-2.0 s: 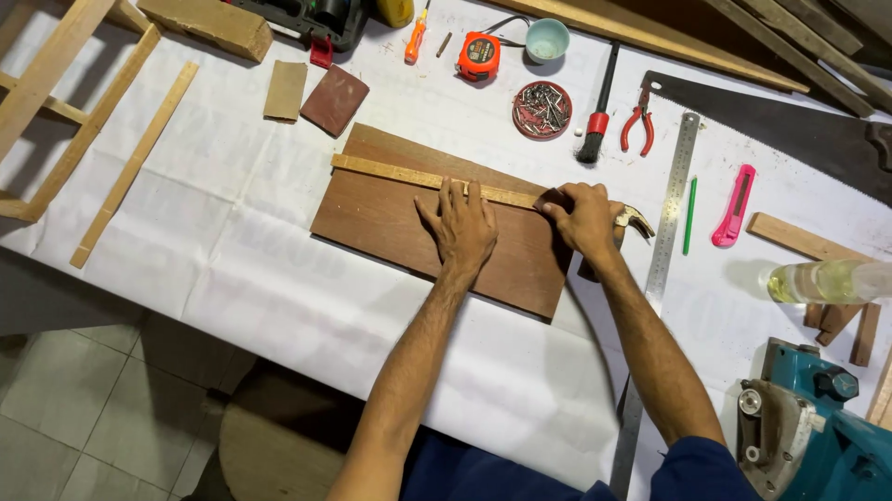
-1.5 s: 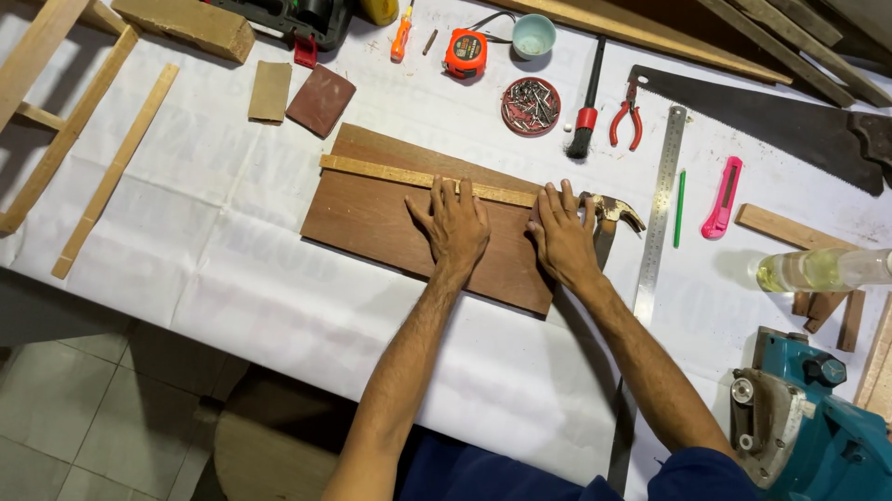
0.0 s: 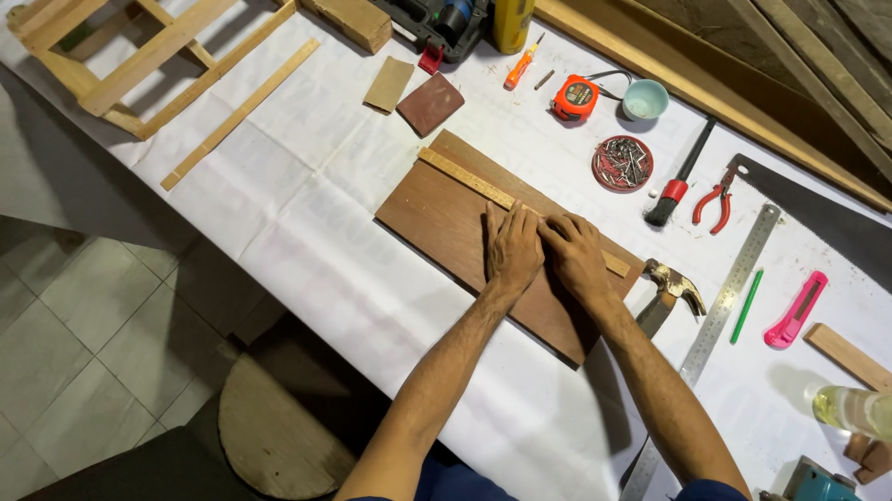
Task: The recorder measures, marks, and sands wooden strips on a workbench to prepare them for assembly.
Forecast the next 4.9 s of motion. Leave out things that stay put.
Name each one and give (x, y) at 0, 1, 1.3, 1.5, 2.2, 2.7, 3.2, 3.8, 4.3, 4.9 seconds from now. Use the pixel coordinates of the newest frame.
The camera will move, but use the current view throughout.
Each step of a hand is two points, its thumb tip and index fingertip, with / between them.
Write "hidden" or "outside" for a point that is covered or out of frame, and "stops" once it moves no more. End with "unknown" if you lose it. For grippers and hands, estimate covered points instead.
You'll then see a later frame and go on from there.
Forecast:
thin light wooden strip: (521, 212) (522, 210) (525, 212) (526, 215) (530, 214) (525, 211) (529, 212) (526, 208) (531, 220) (533, 244)
left hand: (535, 226)/(535, 221) (530, 226)/(533, 218) (528, 229)/(532, 217) (530, 229)/(534, 219) (532, 229)/(535, 219) (530, 230)/(533, 217) (533, 229)/(535, 221) (528, 228)/(532, 218) (531, 235)/(534, 226) (457, 209)/(452, 182)
right hand: (555, 245)/(540, 221) (551, 245)/(539, 222) (583, 257)/(564, 235) (604, 268)/(588, 243) (569, 248)/(556, 227) (596, 260)/(577, 236) (559, 240)/(544, 215) (560, 245)/(546, 216) (552, 251)/(542, 222) (559, 271)/(544, 246)

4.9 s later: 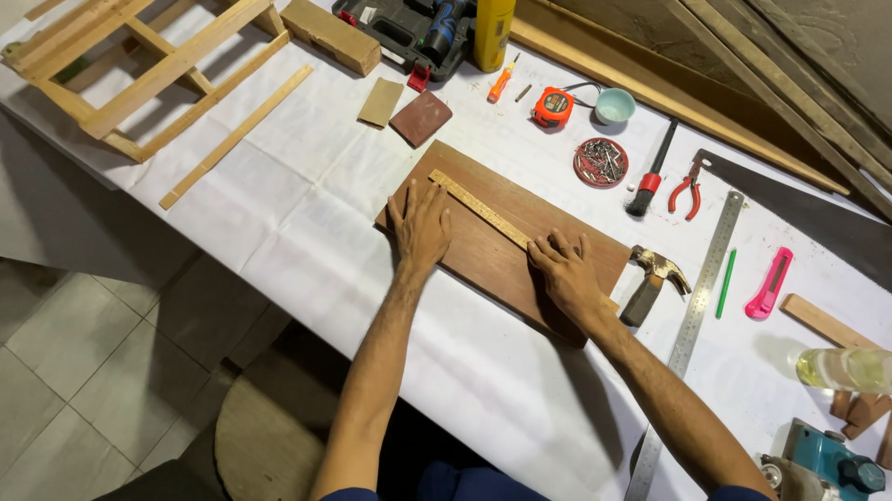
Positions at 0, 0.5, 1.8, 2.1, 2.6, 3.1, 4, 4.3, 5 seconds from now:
thin light wooden strip: (521, 241) (513, 237) (515, 231) (514, 237) (514, 239) (508, 247) (525, 259) (504, 239) (503, 240)
left hand: (447, 212)/(442, 187) (439, 205)/(438, 184) (431, 202)/(420, 169) (434, 201)/(419, 169) (440, 203)/(426, 175) (447, 203)/(437, 183) (524, 263)/(528, 255) (492, 233)/(495, 226) (486, 232)/(495, 226)
right hand: (548, 265)/(532, 242) (477, 213)/(465, 194) (441, 186)/(431, 166) (451, 201)/(442, 183) (446, 197)/(435, 174) (490, 239)/(475, 221) (569, 290)/(558, 266) (562, 288)/(551, 269) (525, 261)/(513, 242)

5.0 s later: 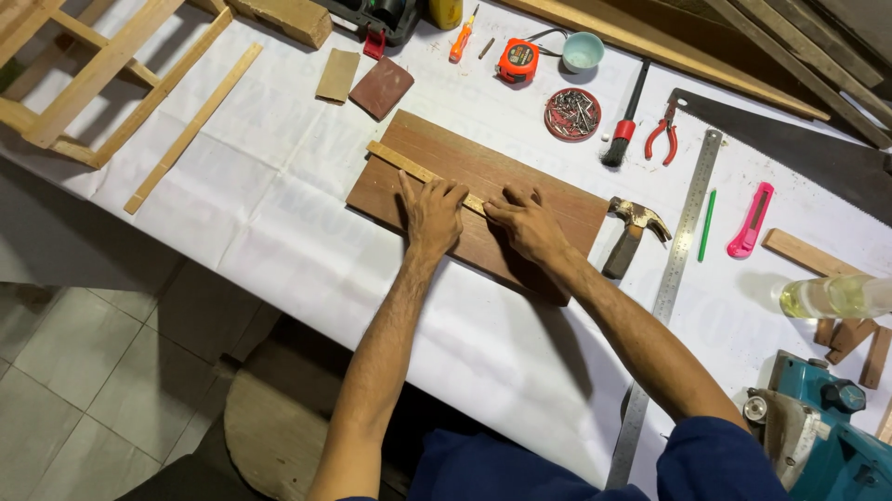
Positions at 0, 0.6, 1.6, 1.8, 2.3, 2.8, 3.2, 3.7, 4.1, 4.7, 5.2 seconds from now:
thin light wooden strip: (475, 205) (468, 198) (471, 201) (469, 201) (463, 197) (468, 190) (457, 186) (461, 184) (479, 186) (472, 177) (468, 170)
left hand: (457, 199)/(466, 191) (456, 198)/(465, 188) (459, 200)/(463, 185) (457, 199)/(462, 186) (446, 197)/(454, 185) (471, 197)/(474, 185) (470, 194)/(475, 187) (481, 190)/(485, 185) (500, 188)/(502, 175) (483, 183)/(483, 179) (477, 175)/(479, 171)
right hand: (500, 223)/(486, 206) (484, 219)/(475, 203) (525, 252)/(511, 234) (499, 236)/(485, 218) (488, 221)/(468, 201) (539, 203)/(529, 189) (542, 208)/(526, 190) (535, 209)/(534, 197) (569, 208)/(569, 197) (519, 207)/(512, 187) (518, 208)/(508, 187)

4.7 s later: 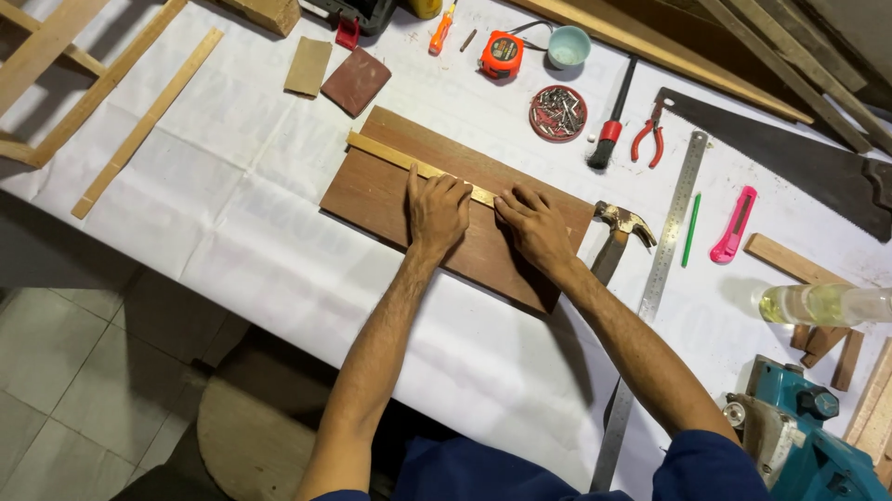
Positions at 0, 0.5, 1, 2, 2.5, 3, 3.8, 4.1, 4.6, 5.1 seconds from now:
thin light wooden strip: (457, 186) (453, 178) (456, 182) (454, 186) (448, 180) (440, 180) (472, 198) (480, 205) (477, 197) (465, 191)
left hand: (468, 193)/(468, 188) (463, 184)/(464, 180) (466, 189)/(463, 183) (370, 155)/(377, 151) (342, 125)/(344, 128) (339, 131)/(335, 119) (484, 221)/(483, 210) (502, 230)/(499, 221) (499, 219)/(499, 208) (484, 206)/(488, 190)
right hand: (505, 218)/(498, 197) (505, 220)/(494, 198) (478, 206)/(470, 185) (430, 184)/(412, 162) (375, 156)/(359, 134) (361, 152)/(343, 129) (518, 237)/(503, 217) (571, 265)/(554, 244) (575, 261)/(563, 241) (523, 231)/(511, 212)

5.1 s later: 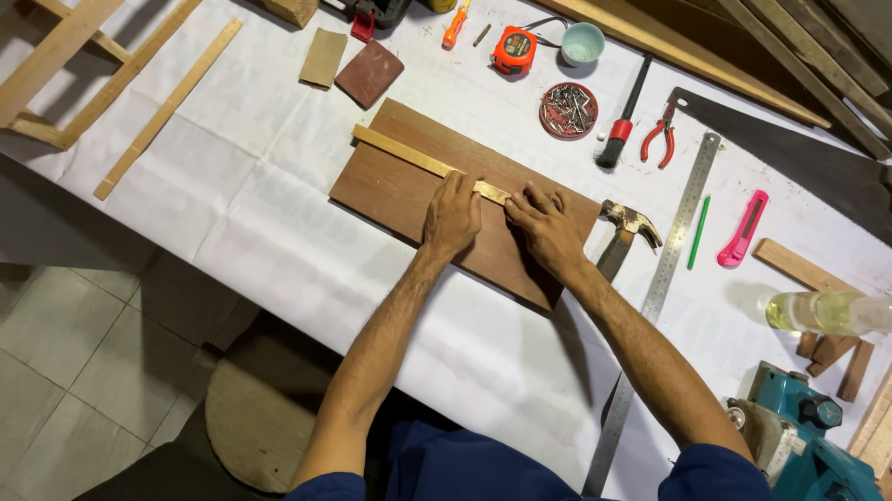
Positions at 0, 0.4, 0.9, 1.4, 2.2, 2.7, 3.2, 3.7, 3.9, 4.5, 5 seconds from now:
thin light wooden strip: (461, 180) (462, 178) (459, 180) (466, 178) (421, 182) (285, 170) (196, 128) (195, 113) (194, 112) (187, 110) (179, 120)
small folded reddish-brown sandpaper: hidden hidden hidden hidden (545, 215) (564, 196) stops
left hand: (480, 195)/(485, 179) (468, 185)/(470, 170) (477, 199)/(480, 184) (479, 205)/(489, 187) (436, 187)/(447, 172) (309, 159)/(301, 131) (210, 99)/(197, 79) (198, 75)/(184, 54) (196, 73)/(187, 60) (189, 71)/(182, 55) (200, 65)/(194, 46)
right hand: (519, 222)/(508, 202) (486, 201)/(472, 179) (496, 219)/(488, 196) (553, 241)/(542, 218) (538, 207)/(541, 187) (345, 142)/(352, 129) (237, 100)/(223, 72) (245, 67)/(222, 46) (222, 61)/(212, 46) (218, 65)/(208, 47) (237, 53)/(222, 24)

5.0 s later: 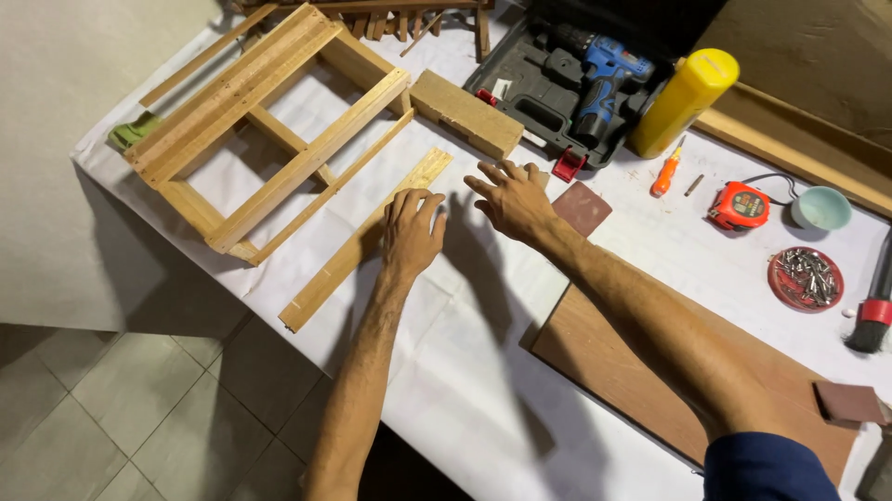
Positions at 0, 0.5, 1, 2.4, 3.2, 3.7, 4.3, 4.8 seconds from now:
left hand: (443, 216)/(442, 198) (593, 255)/(601, 234) outside outside outside outside outside outside
right hand: (476, 206)/(468, 177) (619, 258)/(614, 220) outside outside outside outside outside outside

